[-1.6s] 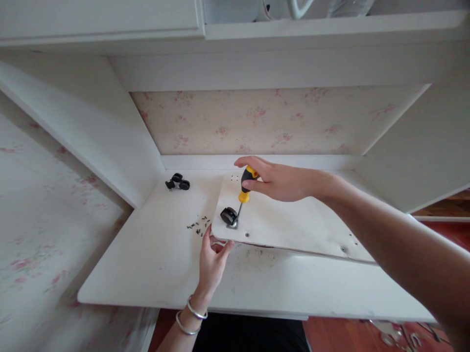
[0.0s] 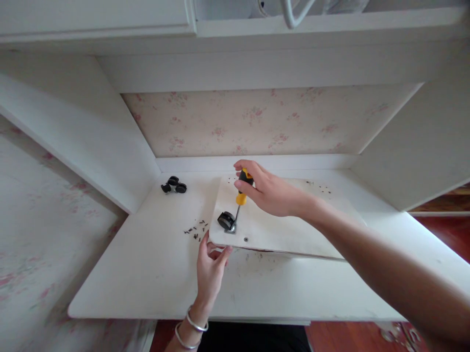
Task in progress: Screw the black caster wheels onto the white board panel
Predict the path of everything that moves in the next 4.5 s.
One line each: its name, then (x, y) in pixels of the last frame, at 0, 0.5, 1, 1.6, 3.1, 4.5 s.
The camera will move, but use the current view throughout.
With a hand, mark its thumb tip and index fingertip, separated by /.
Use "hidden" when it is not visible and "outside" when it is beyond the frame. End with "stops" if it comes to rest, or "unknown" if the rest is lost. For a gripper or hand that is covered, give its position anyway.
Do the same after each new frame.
yellow and black screwdriver: (242, 196) (239, 199) (240, 199) (240, 196) (240, 200) (252, 192)
right hand: (238, 180)/(234, 168) (237, 187)/(227, 170) (239, 185)/(230, 172) (233, 181)/(234, 170) (238, 191)/(232, 170) (248, 173)/(252, 165)

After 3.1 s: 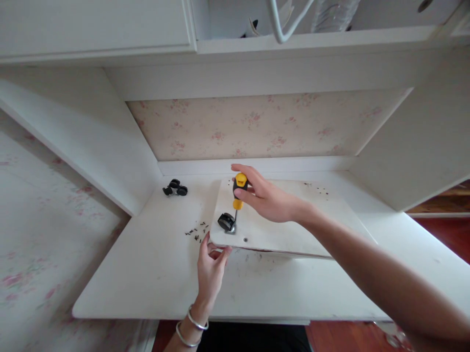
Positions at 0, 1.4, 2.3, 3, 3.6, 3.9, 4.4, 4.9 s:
yellow and black screwdriver: (238, 200) (249, 193) (210, 200) (237, 225) (239, 234) (243, 234) (247, 235) (252, 237)
small dark screw: hidden hidden hidden hidden (179, 232) (186, 234) (194, 235) (196, 237)
left hand: (229, 245)/(212, 231) (228, 246)/(212, 231) (205, 249)/(205, 242) (182, 239)/(185, 238) (180, 231)/(182, 233) (181, 236)/(182, 237) (191, 238)/(191, 241) (194, 240)/(194, 243)
right hand: (236, 192)/(231, 172) (245, 175)/(249, 167) (203, 209)/(205, 191) (239, 229)/(244, 209) (251, 234)/(260, 219) (260, 233)/(267, 224) (265, 236)/(271, 227) (270, 238)/(276, 229)

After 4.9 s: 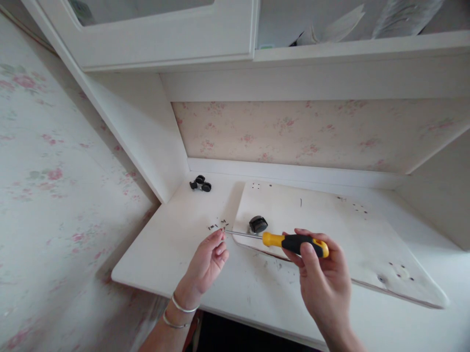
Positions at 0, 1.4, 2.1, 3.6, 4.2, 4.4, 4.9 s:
yellow and black screwdriver: (283, 242) (273, 249) (289, 194) (243, 200) (240, 199) stops
small dark screw: (224, 231) (221, 222) (244, 217) (236, 228) hidden hidden hidden
left hand: (222, 233)/(221, 236) (225, 229)/(224, 231) (230, 247)/(230, 246) (229, 248)/(230, 247) (232, 241)/(238, 232) stops
right hand: (304, 246)/(311, 238) (292, 254)/(289, 246) (295, 177)/(301, 176) (237, 188)/(242, 186) (237, 190)/(237, 185) (231, 188)/(238, 185) (235, 190)/(230, 187)

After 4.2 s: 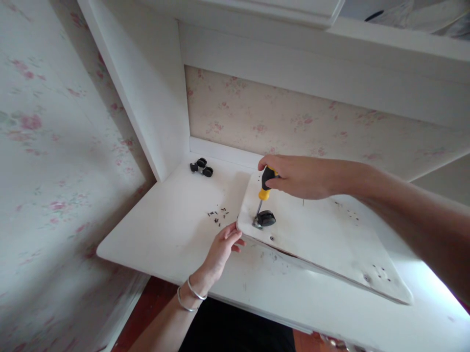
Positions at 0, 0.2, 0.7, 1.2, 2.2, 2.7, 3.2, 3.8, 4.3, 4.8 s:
right hand: (266, 181)/(261, 175) (260, 177)/(262, 176) (264, 180)/(254, 176) (260, 182)/(256, 177) (255, 184)/(247, 177) (256, 181)/(259, 175) (256, 180)/(250, 168) (262, 184)/(266, 177) (259, 184)/(263, 174) (260, 186)/(255, 177)

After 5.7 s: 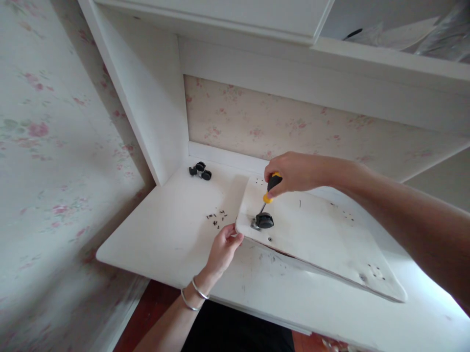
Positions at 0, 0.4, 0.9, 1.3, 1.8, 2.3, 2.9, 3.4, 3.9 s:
yellow and black screwdriver: (269, 195) (264, 194) (261, 196) (260, 197) (256, 202) (256, 199) (257, 199) (259, 195) (260, 197)
right hand: (270, 193)/(270, 186) (267, 188)/(264, 185) (263, 189)/(262, 188) (260, 191)/(261, 189) (245, 191)/(258, 186) (248, 187)/(260, 180) (250, 189)/(253, 179) (256, 183)/(257, 175) (255, 190)/(257, 181)

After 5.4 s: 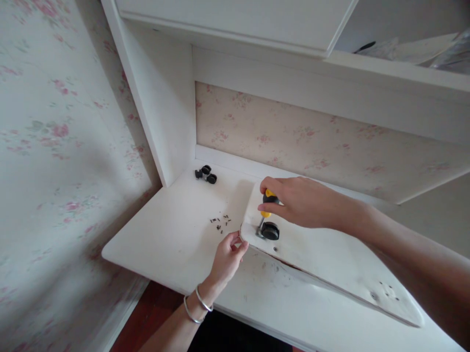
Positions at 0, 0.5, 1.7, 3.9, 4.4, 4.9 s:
yellow and black screwdriver: (267, 210) (266, 209) (266, 208) (404, 306) (414, 318) (395, 295)
black caster wheel: (199, 174) (199, 174) (199, 174) (199, 174) (207, 176) (216, 178)
left hand: (250, 240)/(248, 234) (250, 240)/(249, 234) (249, 240)/(248, 234) (205, 175)/(200, 172) unknown
right hand: (261, 202)/(265, 196) (269, 202)/(259, 193) (261, 198)/(273, 194) (462, 316)/(446, 316) outside/(456, 331) (447, 302)/(433, 302)

